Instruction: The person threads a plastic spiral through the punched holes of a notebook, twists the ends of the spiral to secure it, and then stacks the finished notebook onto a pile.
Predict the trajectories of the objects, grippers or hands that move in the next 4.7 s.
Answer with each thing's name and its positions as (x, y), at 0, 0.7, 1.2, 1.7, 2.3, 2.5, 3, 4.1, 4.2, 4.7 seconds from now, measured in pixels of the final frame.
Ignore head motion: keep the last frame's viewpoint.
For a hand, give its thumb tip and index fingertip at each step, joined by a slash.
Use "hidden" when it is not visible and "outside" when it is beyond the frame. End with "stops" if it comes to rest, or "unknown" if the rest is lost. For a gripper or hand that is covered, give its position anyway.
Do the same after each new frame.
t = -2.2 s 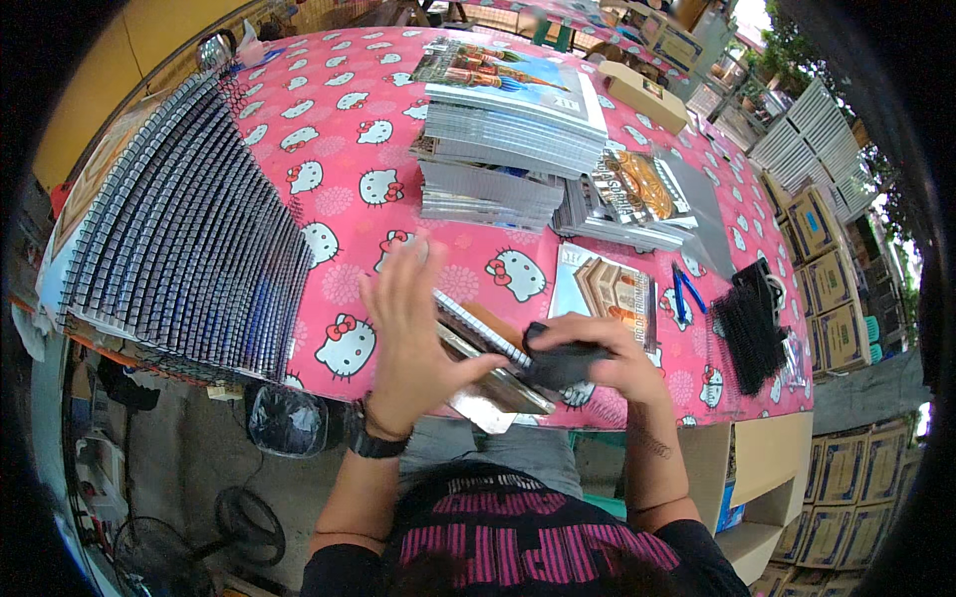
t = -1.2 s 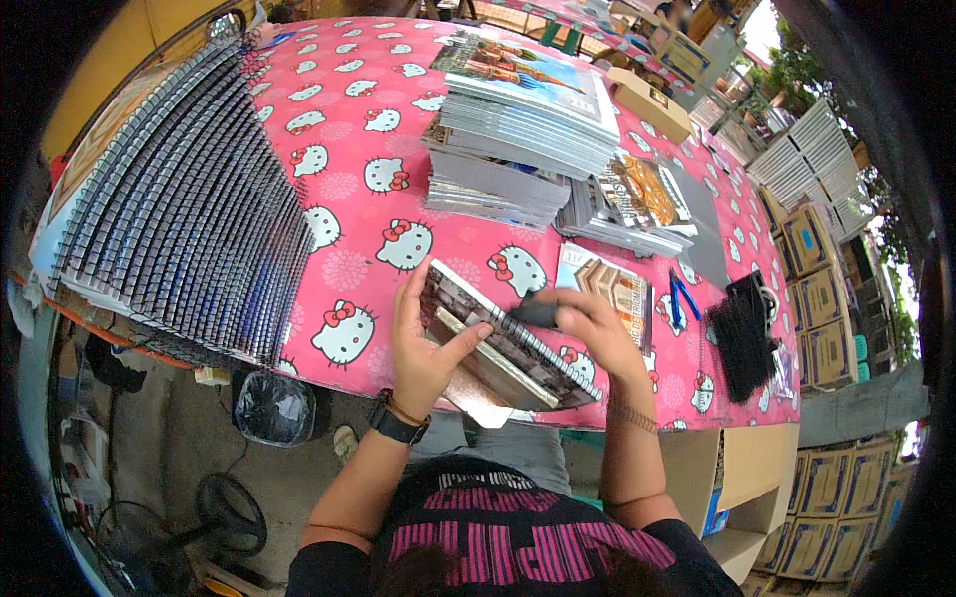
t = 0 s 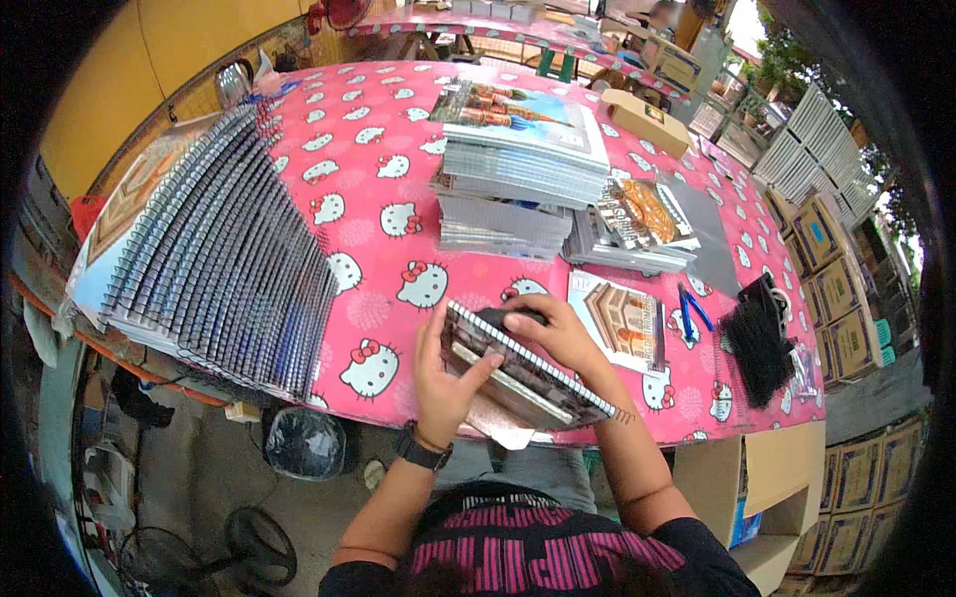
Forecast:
notebook with Arc de Triomphe cover: (524, 373) (566, 399) (577, 406) (593, 392) hidden (153, 173) (178, 179) (165, 190) (165, 192) (145, 207)
black rubber grip pad: (505, 318) (597, 339) stops
black plastic spiral coil: (538, 360) (572, 386) (584, 394) (579, 352) (277, 209) (188, 169) (221, 190) (215, 172) (215, 174) (194, 185)
left hand: (494, 352)/(448, 300) (560, 383)/(564, 367) (562, 397)/(563, 388) (558, 358)/(532, 316) (63, 240)/(46, 219) (130, 238)/(117, 199) (66, 257)/(85, 243) (70, 281)/(91, 235) (73, 278)/(92, 236) (54, 319)/(90, 239)
right hand: (519, 319)/(512, 310) (585, 411)/(594, 376) (589, 409)/(594, 381) (631, 399)/(644, 359) (616, 352)/(609, 318) (542, 309)/(528, 284) (252, 79)/(249, 91) (153, 251)/(147, 210) (152, 252)/(145, 214) (151, 253)/(143, 222)

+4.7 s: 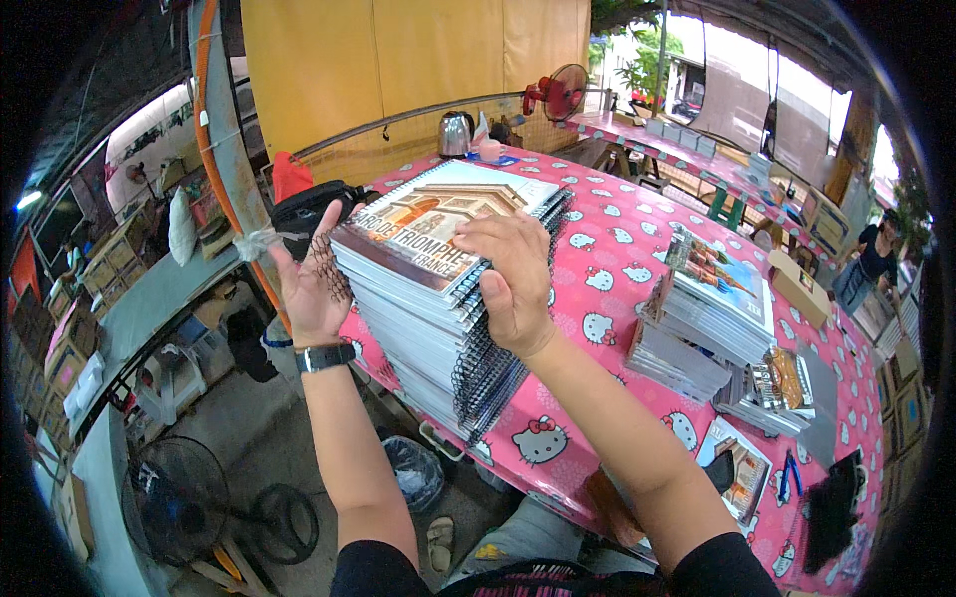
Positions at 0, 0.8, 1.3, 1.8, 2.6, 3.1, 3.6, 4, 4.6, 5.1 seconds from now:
notebook with Arc de Triomphe cover: (445, 224) (455, 223) (449, 224) (466, 218) (511, 209) stops
notebook with Arc de Triomphe cover: (735, 470) (735, 470) (735, 470) (735, 470) (735, 470) (735, 470) (723, 472) (720, 473) (811, 451) (682, 457)
black rubber grip pad: (720, 472) (720, 472) (720, 472) (720, 472) (712, 475) (769, 512) stops
slotted wooden binding stand: (612, 507) (612, 507) (612, 507) (612, 507) (634, 491) (634, 483) (634, 482) (642, 482) (634, 485) (634, 485)
left hand: (274, 242)/(346, 206) (421, 293)/(410, 239) (436, 302)/(428, 257) (432, 307)/(420, 259) (635, 513)/(661, 464) (643, 499)/(658, 462) (639, 497)/(656, 462) (645, 498)/(660, 462) (653, 464)/(666, 400) (629, 398)/(635, 357)
right hand: (481, 275)/(466, 242) (588, 184)/(549, 189) (575, 189)/(539, 194) (661, 395)/(660, 372) (695, 498)/(728, 452) (751, 524)/(787, 507) (729, 465)/(741, 445) (725, 473)/(740, 458) (790, 481)/(793, 456) (696, 491)/(677, 460)

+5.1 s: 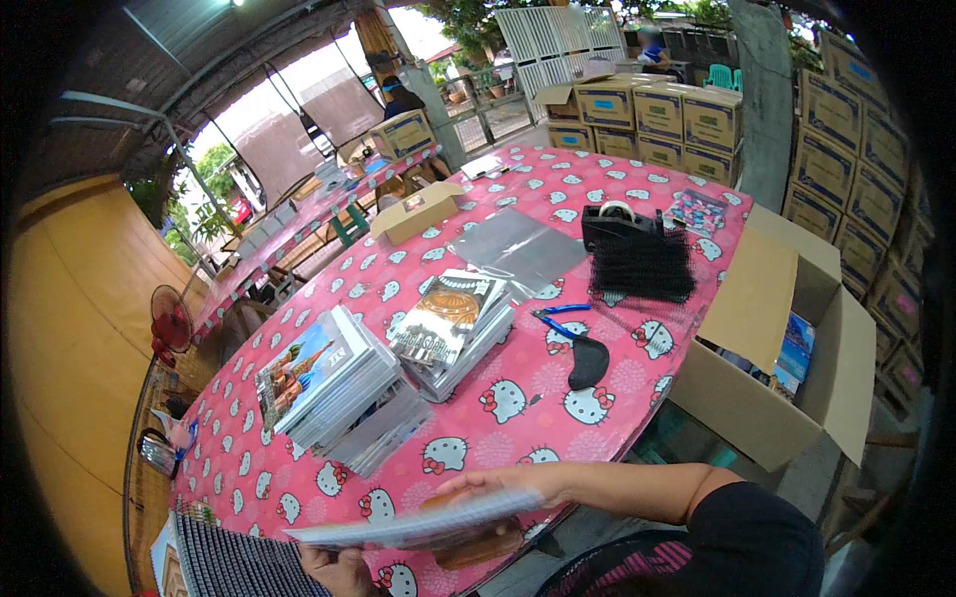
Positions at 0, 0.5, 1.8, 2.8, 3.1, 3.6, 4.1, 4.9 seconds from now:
notebook with Arc de Triomphe cover: (418, 525) (415, 520) (434, 506) (434, 531) (430, 539) (409, 525) stops
black plastic spiral coil: (627, 322) (627, 322) (627, 322) (632, 318) (614, 306) (520, 478) (517, 483) (532, 483)
left hand: (344, 549)/(318, 522) (351, 562)/(318, 540) (377, 540)/(344, 514) (347, 538)/(352, 517) (342, 545)/(335, 526) (502, 503)/(465, 485) (481, 516)/(471, 506) (491, 514)/(479, 503)
right hand: (475, 505)/(444, 500) (489, 508)/(477, 488) (524, 513)/(511, 500) (607, 312)/(614, 306) (608, 292)/(602, 279) (513, 486)/(495, 480) (517, 497)/(496, 491) (508, 502)/(488, 491)

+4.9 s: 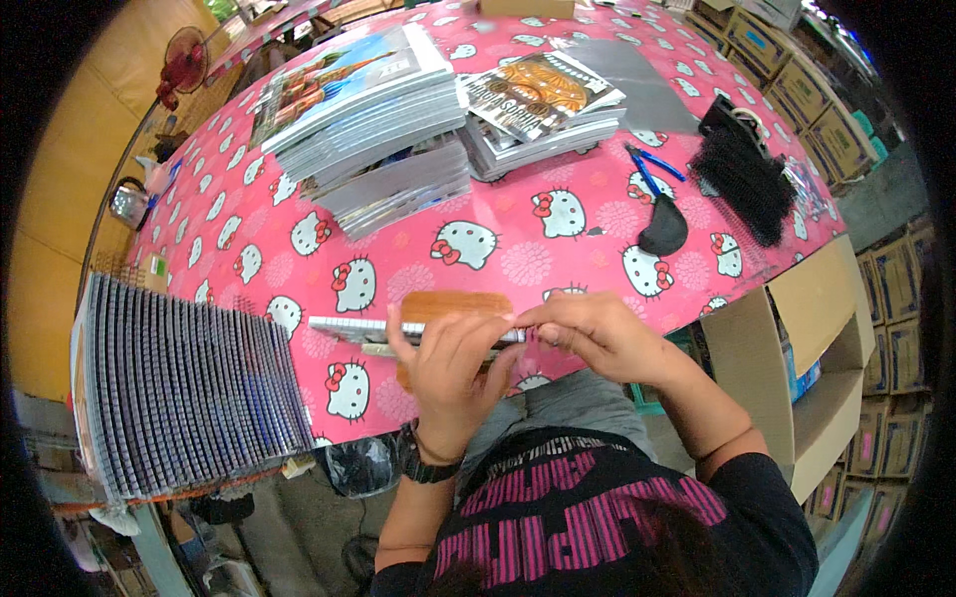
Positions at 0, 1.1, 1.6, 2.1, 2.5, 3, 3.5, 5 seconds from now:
notebook with Arc de Triomphe cover: (415, 333) (404, 343) (407, 340) (407, 340) (407, 340) (416, 345) (416, 343) (452, 339)
black rubber grip pad: (663, 227) (641, 243) (554, 304) (519, 311) (520, 298) (520, 315) (511, 304) (461, 309)
black plastic spiral coil: (587, 334) (617, 353) (606, 345) (597, 354) (587, 362) (566, 359) (560, 359) (455, 370)
left hand: (510, 349)/(508, 330) (509, 358)/(498, 341) (497, 348)/(484, 337) (496, 360)/(484, 349) (502, 370)/(486, 348) (482, 362)/(456, 347) (468, 355)/(430, 324) (377, 330)/(345, 302)
right hand: (543, 344)/(521, 317) (634, 273)/(647, 223) (598, 302)/(539, 290) (568, 305)/(500, 300) (556, 318)/(498, 295) (529, 335)/(509, 310) (520, 325)/(496, 306) (459, 307)/(441, 293)

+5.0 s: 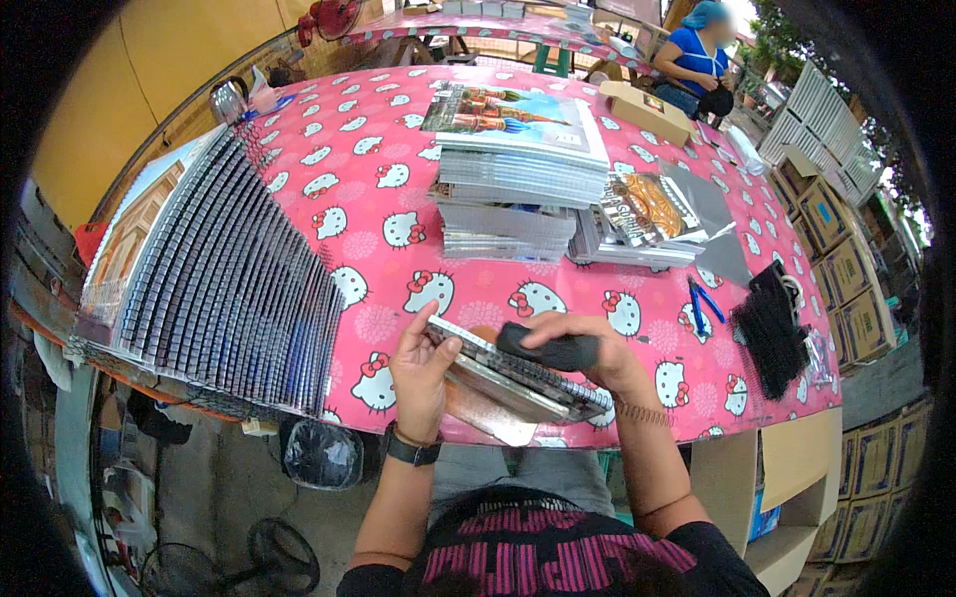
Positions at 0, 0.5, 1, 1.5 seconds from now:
notebook with Arc de Triomphe cover: (515, 373) (520, 372) (545, 382) (561, 379)
black rubber grip pad: (547, 349) (506, 332) (547, 327) (595, 320)
black plastic spiral coil: (568, 387) (544, 374) (552, 371) (569, 368)
left hand: (456, 337)/(434, 300) (445, 332)/(436, 302) (472, 339)/(471, 315) (546, 375)/(546, 365)
right hand: (553, 346)/(529, 331) (531, 327)/(508, 319) (553, 344)/(552, 299) (568, 390)/(574, 352)

